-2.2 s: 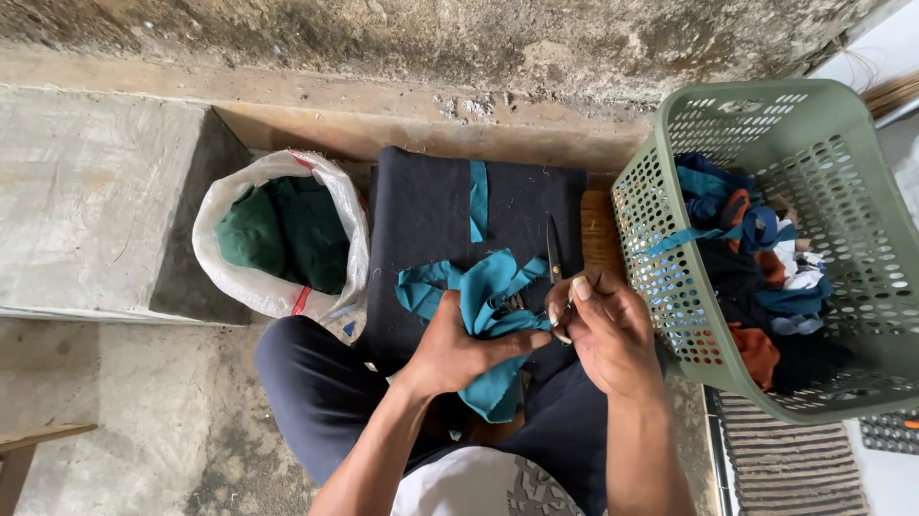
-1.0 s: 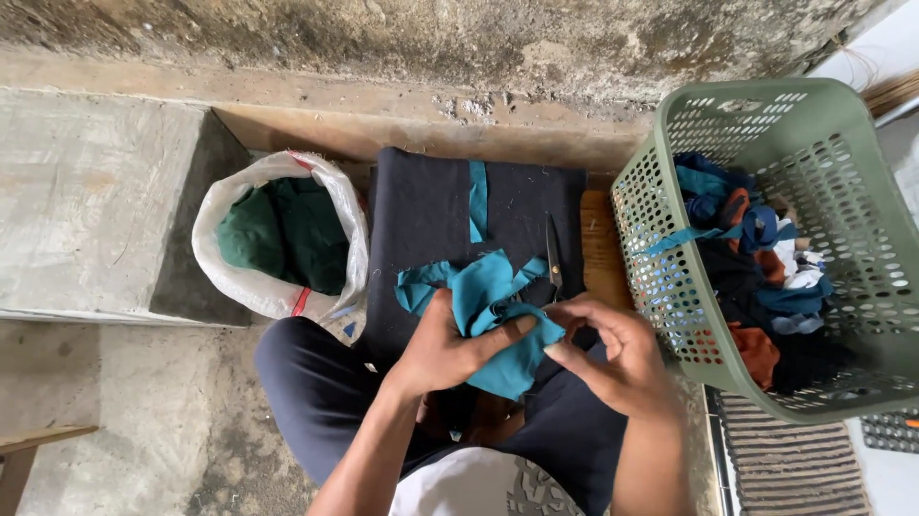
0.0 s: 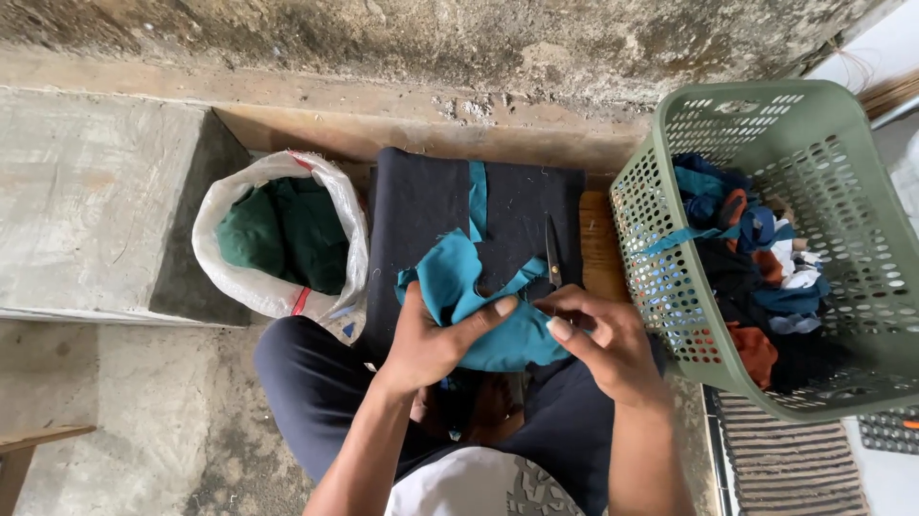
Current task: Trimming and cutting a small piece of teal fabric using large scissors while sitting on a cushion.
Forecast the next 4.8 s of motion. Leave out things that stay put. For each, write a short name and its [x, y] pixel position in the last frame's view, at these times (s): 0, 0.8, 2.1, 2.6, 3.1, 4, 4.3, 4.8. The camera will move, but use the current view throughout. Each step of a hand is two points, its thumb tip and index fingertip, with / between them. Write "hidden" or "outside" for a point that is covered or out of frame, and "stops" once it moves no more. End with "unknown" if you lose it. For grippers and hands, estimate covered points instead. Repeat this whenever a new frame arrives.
teal fabric piece: [481, 305] [478, 318] [495, 320] [492, 322] [488, 306] [489, 294] [500, 300] [473, 294]
left hand: [509, 304]/[488, 324] [490, 286]/[461, 331] [489, 288]/[464, 336] [487, 292]/[463, 335] [519, 299]/[503, 334] [525, 296]/[492, 309] [527, 292]/[485, 317] [489, 276]/[457, 310]
right hand: [550, 320]/[534, 318] [574, 284]/[569, 297] [633, 278]/[618, 297] [638, 280]/[625, 298] [604, 281]/[600, 304] [571, 324]/[556, 279] [565, 313]/[567, 293] [586, 294]/[579, 279]

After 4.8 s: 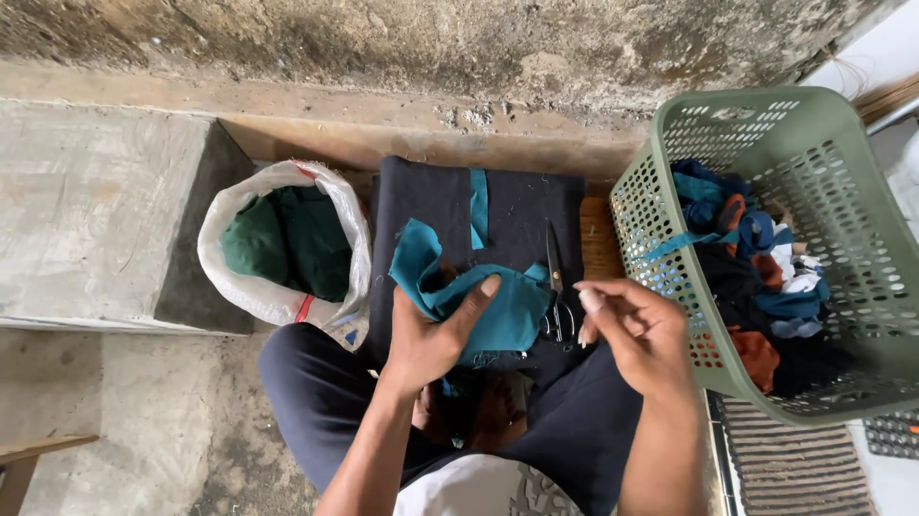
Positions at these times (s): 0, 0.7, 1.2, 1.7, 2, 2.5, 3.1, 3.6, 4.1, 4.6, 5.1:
teal fabric piece: [474, 298] [473, 296] [492, 301] [482, 291] [495, 293] [469, 277] [456, 266] [450, 269] [453, 277] [462, 268] [480, 270]
large black scissors: [556, 277] [556, 277] [556, 277] [556, 277] [556, 277] [556, 277] [556, 277] [550, 286] [539, 319] [556, 294] [595, 375]
left hand: [490, 281]/[458, 314] [471, 246]/[459, 263] [458, 338]/[478, 361] [530, 349]/[504, 346] [543, 371]/[510, 346] [513, 295]/[514, 262] [528, 301]/[514, 256] [537, 309]/[511, 259] [535, 312]/[523, 263] [544, 311]/[524, 259] [571, 318]/[549, 261]
right hand: [586, 298]/[579, 283] [547, 311]/[542, 313] [515, 289]/[516, 277] [527, 293]/[528, 283] [530, 287]/[530, 270] [527, 305]/[525, 295] [547, 316]/[562, 308] [540, 323]/[563, 313] [552, 334]/[564, 341] [553, 394]/[553, 375] [600, 485]/[605, 400]

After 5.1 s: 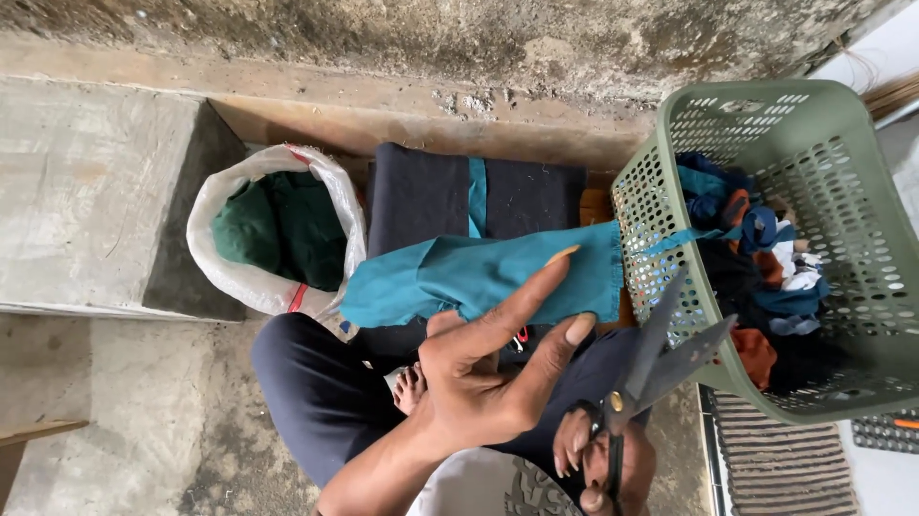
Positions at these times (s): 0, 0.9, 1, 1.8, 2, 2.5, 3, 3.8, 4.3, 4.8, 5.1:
teal fabric piece: [485, 274] [487, 283] [486, 283] [485, 282] [487, 282] [488, 282] [492, 281] [510, 264] stops
large black scissors: [616, 403] [579, 401] [575, 399] [565, 395] [568, 396] [573, 398] [576, 394] [572, 376] [577, 369] [576, 374] [573, 377]
left hand: [580, 326]/[559, 266] [587, 337]/[571, 275] [587, 336]/[569, 272] [590, 330]/[574, 268] [590, 331]/[574, 269] [589, 330]/[573, 271] [594, 329]/[578, 266] [592, 313]/[570, 253] stops
right hand: [599, 489]/[605, 402] [593, 499]/[571, 453] [577, 477]/[572, 453] [565, 475]/[567, 459] [562, 475]/[566, 465] [579, 459]/[573, 450] [562, 474]/[570, 466] [568, 472]/[585, 444] [568, 470]/[583, 449] [569, 473]/[581, 460] [568, 470]/[578, 472]

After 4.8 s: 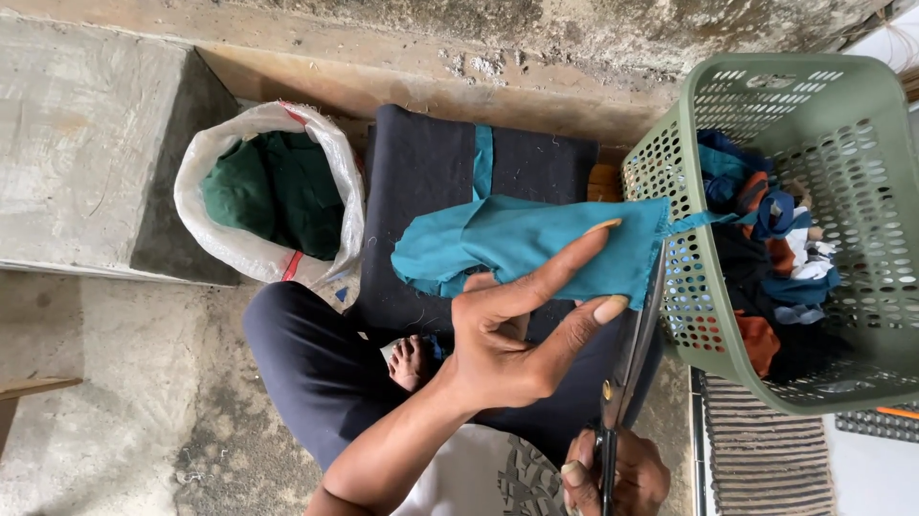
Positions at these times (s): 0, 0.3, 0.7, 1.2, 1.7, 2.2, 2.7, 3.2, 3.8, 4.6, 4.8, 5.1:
large black scissors: [609, 391] [607, 391] [608, 390] [609, 388] [611, 398] [612, 394] [611, 392] [610, 394] [609, 394] [608, 397] [608, 401] [635, 402]
left hand: [614, 306]/[596, 239] [614, 307]/[595, 235] [618, 305]/[597, 232] [621, 304]/[600, 229] [620, 307]/[601, 231] [621, 310]/[608, 237] [623, 312]/[613, 240] [623, 309]/[613, 236] [625, 314]/[611, 231] [624, 317]/[609, 235] stops
right hand: [567, 460]/[580, 447] [567, 458]/[576, 459] [566, 455]/[574, 461] [566, 452]/[572, 464] [570, 462]/[576, 461] [580, 465]/[589, 443] [572, 461]/[580, 451] [569, 461]/[576, 450] [565, 459]/[572, 457] [565, 459]/[569, 469] [571, 469]/[573, 462] [604, 469]/[597, 459]

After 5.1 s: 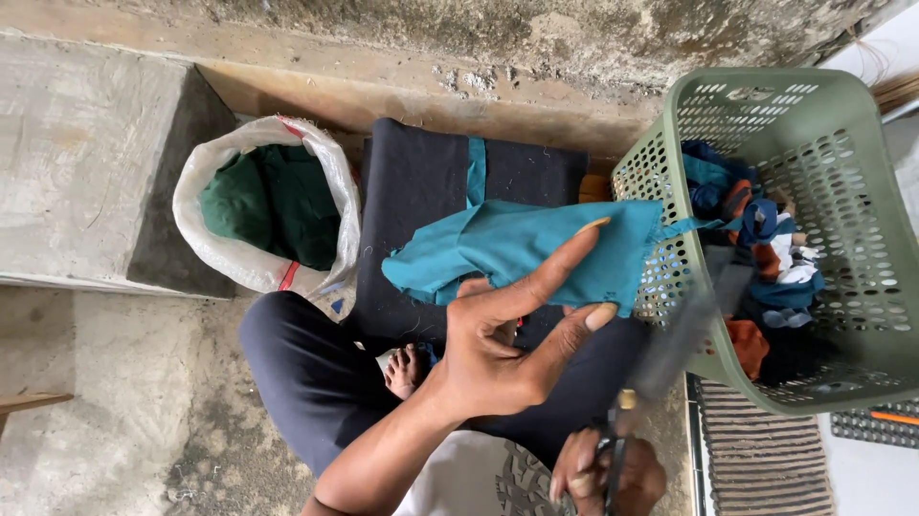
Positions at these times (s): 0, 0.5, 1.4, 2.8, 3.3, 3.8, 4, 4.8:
teal fabric piece: [523, 248] [520, 279] [483, 253] [505, 247] [506, 246] [510, 247] stops
large black scissors: [626, 400] [798, 296] [716, 331] [596, 377] [597, 380] stops
left hand: [605, 315]/[588, 236] [592, 340]/[584, 271] [563, 310]/[540, 241] [596, 305]/[586, 235] [597, 308]/[583, 238] [598, 310]/[585, 236] [598, 312]/[583, 237] [600, 314]/[588, 243]
right hand: [597, 466]/[590, 457] [628, 351]/[646, 361] [658, 409]/[613, 426] [559, 445]/[563, 443] [562, 445]/[566, 440] [561, 448]/[565, 442] [558, 445]/[561, 447] [559, 444]/[559, 448]

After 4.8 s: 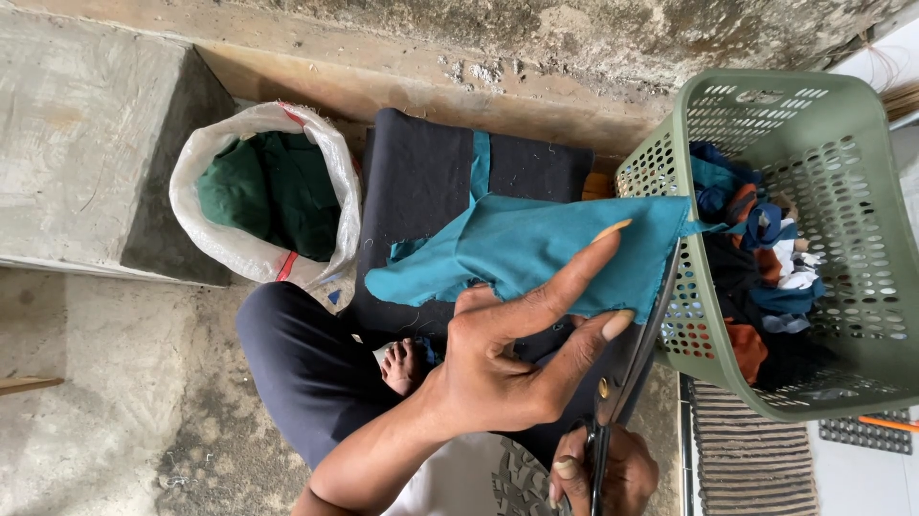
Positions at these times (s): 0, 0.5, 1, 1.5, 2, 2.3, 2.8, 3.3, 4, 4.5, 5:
teal fabric piece: [531, 251] [533, 251] [535, 254] [535, 255] [541, 263] [540, 264] [540, 264] [542, 264] [543, 258] [527, 260] [520, 292]
large black scissors: [603, 390] [604, 389] [604, 394] [605, 390] [610, 386] [609, 386] [610, 383] [611, 383] [608, 385] [639, 384] [798, 332]
left hand: [617, 323]/[608, 250] [620, 324]/[610, 246] [619, 329]/[609, 248] [621, 328]/[614, 252] [627, 339]/[621, 266] [623, 338]/[623, 266] [626, 336]/[622, 262] [627, 341]/[627, 263] [622, 338]/[620, 266] [607, 336]/[598, 257] [594, 367]/[585, 295]
right hand: [562, 448]/[561, 451] [563, 447]/[560, 458] [564, 463]/[585, 433] [564, 453]/[563, 451] [564, 447]/[563, 448] [563, 446]/[562, 450] [561, 441]/[562, 448] [562, 440]/[562, 452] [561, 446]/[559, 452] [595, 469]/[600, 452] [618, 368]/[642, 391]

